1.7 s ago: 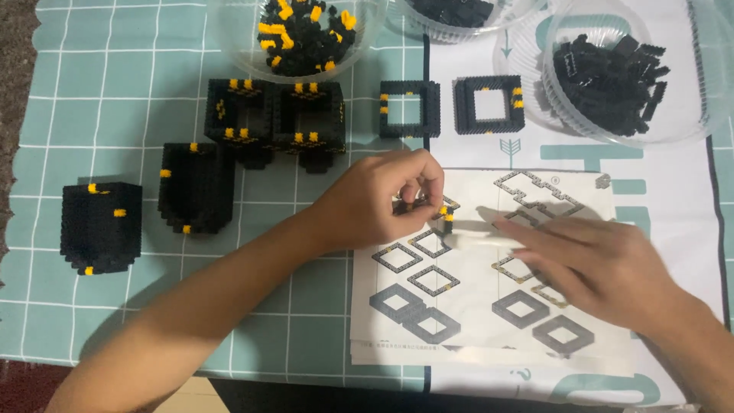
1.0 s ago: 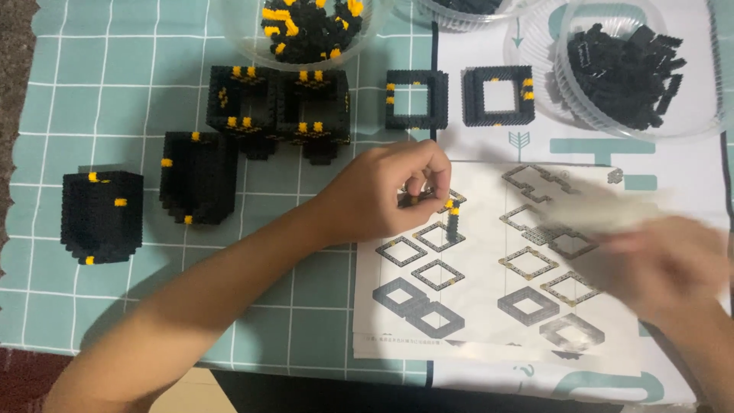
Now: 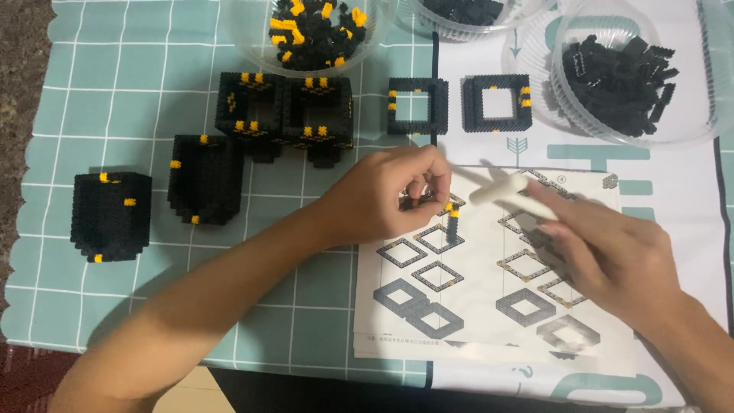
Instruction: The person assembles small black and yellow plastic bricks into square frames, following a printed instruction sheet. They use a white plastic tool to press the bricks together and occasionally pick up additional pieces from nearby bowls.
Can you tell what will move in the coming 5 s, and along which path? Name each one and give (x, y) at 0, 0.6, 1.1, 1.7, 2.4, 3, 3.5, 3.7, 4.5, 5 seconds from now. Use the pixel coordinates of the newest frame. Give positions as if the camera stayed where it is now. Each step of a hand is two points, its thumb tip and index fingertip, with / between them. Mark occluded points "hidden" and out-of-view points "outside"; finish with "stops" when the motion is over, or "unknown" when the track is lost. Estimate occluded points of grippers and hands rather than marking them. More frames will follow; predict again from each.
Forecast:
small white plastic mallet: (531, 205) (501, 231) (573, 177) (612, 158) (602, 166) (568, 175) (507, 225) (503, 225) stops
partial black and yellow brick frame: (448, 210) (446, 210) (444, 206) (444, 206) (405, 220) (410, 219) stops
left hand: (435, 203)/(435, 199) (435, 203)/(435, 199) (406, 154)/(409, 141) (404, 236)/(410, 202) (371, 227)/(376, 205) (376, 227)/(382, 207) (355, 176)/(360, 153) (227, 10)/(237, 1) outside (305, 31)/(337, 17)
right hand: (553, 229)/(541, 187) (528, 252)/(510, 208) (603, 203)/(574, 190) (623, 181)/(591, 191) (617, 186)/(586, 193) (592, 195)/(572, 186) (526, 250)/(518, 210) (528, 248)/(521, 209) (526, 234)/(522, 211) (529, 233)/(518, 205)

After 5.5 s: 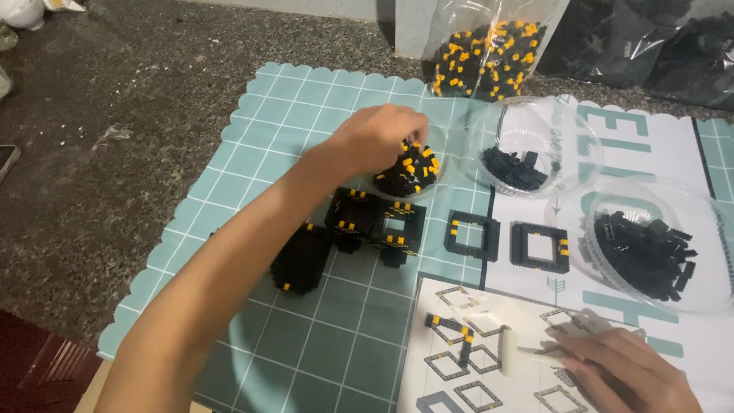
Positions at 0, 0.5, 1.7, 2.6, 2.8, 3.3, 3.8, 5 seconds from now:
small white plastic mallet: (537, 352) (537, 352) (556, 361) (596, 355) stops
partial black and yellow brick frame: (461, 329) (461, 329) (460, 337) (458, 338) (467, 352) (503, 361) (507, 361) (508, 365)
left hand: (377, 140)/(409, 150) (390, 164)/(409, 172) (449, 336)/(445, 336) (446, 280)/(457, 281) (451, 288)/(464, 287) (461, 315)/(479, 311) (466, 352)/(472, 351) (459, 354)/(462, 361)
right hand: (564, 364)/(556, 337) (563, 367)/(556, 334) (520, 409)/(507, 376) (477, 382)/(463, 362) (487, 387)/(473, 375) (486, 389)/(492, 357) (494, 383)/(497, 360) (490, 380)/(494, 365)

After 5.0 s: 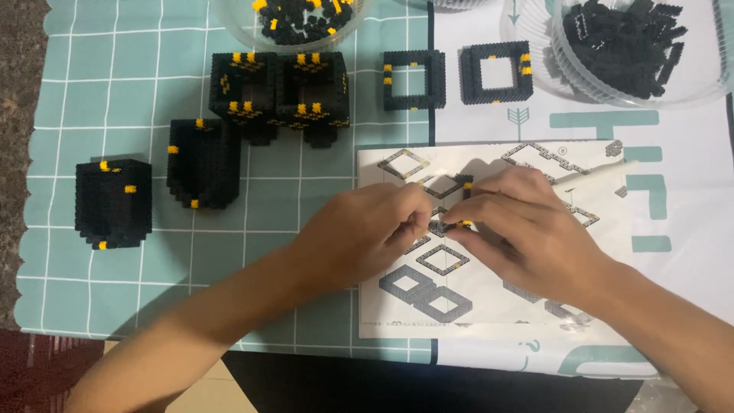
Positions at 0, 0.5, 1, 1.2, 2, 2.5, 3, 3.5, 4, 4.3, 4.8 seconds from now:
small white plastic mallet: (568, 180) (568, 180) (568, 180) (568, 180) (546, 188) (432, 119) (411, 100) (444, 182) (438, 197) (441, 187) (425, 159)
partial black and yellow brick frame: (464, 218) (466, 219) (467, 220) (460, 215) (448, 230) (448, 230) (454, 223) (489, 209) (501, 201) (498, 204) (482, 214)
tiny yellow brick: hidden hidden (425, 227) (427, 234) (416, 248) (416, 248) (425, 242) (460, 205) hidden hidden hidden
left hand: (412, 221)/(414, 228) (417, 225)/(418, 229) (416, 223)/(423, 231) (422, 243)/(430, 221) (357, 137)/(355, 119) (425, 224)/(425, 159) (370, 150)/(385, 142) (391, 187)/(391, 186) (394, 191)/(393, 198) (396, 184)/(394, 194) (380, 166)/(390, 157)
right hand: (449, 239)/(451, 223) (448, 240)/(450, 221) (449, 239)/(452, 223) (450, 247)/(448, 216) (581, 206)/(578, 188) (419, 161)/(427, 153) (470, 245)/(454, 221) (507, 230)/(492, 215) (501, 232)/(496, 220) (507, 236)/(495, 220) (489, 240)/(475, 233)

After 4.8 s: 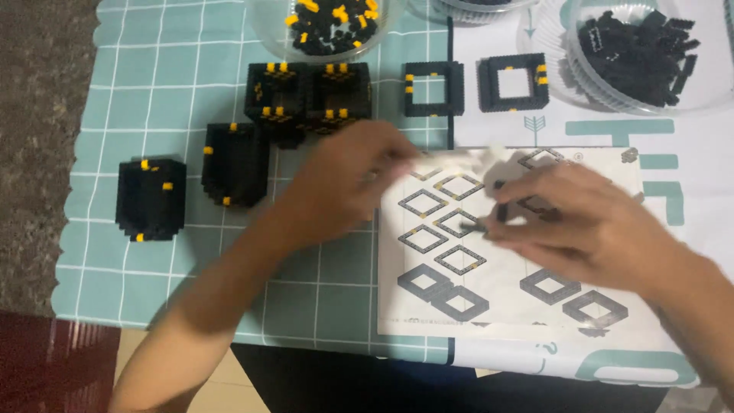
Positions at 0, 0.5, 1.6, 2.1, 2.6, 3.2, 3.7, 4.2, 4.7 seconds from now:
small white plastic mallet: (447, 161) (419, 194) stops
partial black and yellow brick frame: (500, 216) (461, 243) (496, 243) (499, 237) stops
tiny yellow brick: hidden (369, 220) hidden hidden hidden (463, 247) stops
left hand: (404, 167)/(413, 160) (370, 232)/(374, 207) (448, 238)/(448, 246) (458, 255)/(468, 249) (458, 256)/(459, 254) (461, 252)/(454, 247) (456, 245)/(452, 248) stops
right hand: (507, 242)/(492, 235) (475, 264)/(462, 252) (498, 267)/(490, 256) (498, 260)/(492, 254) stops

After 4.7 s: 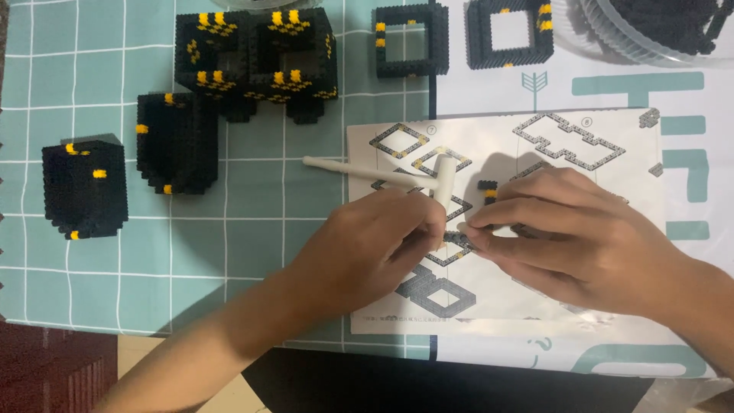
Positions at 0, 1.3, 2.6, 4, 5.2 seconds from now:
small white plastic mallet: (388, 174) (402, 178) (395, 247) (355, 230) (297, 237)
partial black and yellow brick frame: (484, 221) (485, 231) (502, 228) (496, 225) (496, 217)
tiny yellow brick: (442, 243) (440, 240) hidden (474, 257) (457, 235)
left hand: (436, 233)/(431, 242) (404, 205)/(407, 162) (391, 281)/(410, 250) (354, 247)/(347, 214) (398, 298)/(392, 260)
right hand: (491, 253)/(476, 244) (489, 258)/(475, 246) (491, 258)/(479, 247) (521, 239)/(497, 229) (502, 231)/(494, 182)

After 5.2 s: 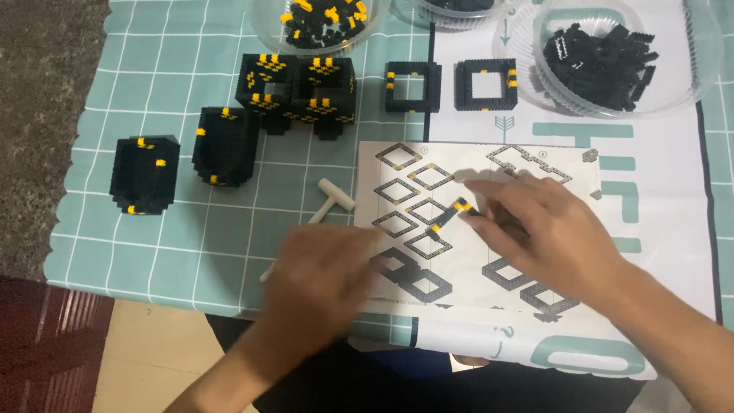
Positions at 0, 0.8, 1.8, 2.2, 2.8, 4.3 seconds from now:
partial black and yellow brick frame: (462, 208) (465, 220) (458, 217) (446, 205) (446, 205) (477, 201)
tiny yellow brick: (436, 228) (472, 253) (463, 253) (456, 248) (441, 237) (448, 204)
tiny black brick: hidden hidden hidden hidden (360, 68) (440, 205)
left hand: (386, 266)/(384, 236) (343, 48)/(346, 40) outside outside (352, 60)/(352, 54) (436, 206)/(436, 199)
right hand: (470, 226)/(465, 188) (476, 277)/(460, 208) (469, 258)/(450, 207) (354, 3)/outside (422, 167)/(393, 137) (458, 216)/(457, 199)

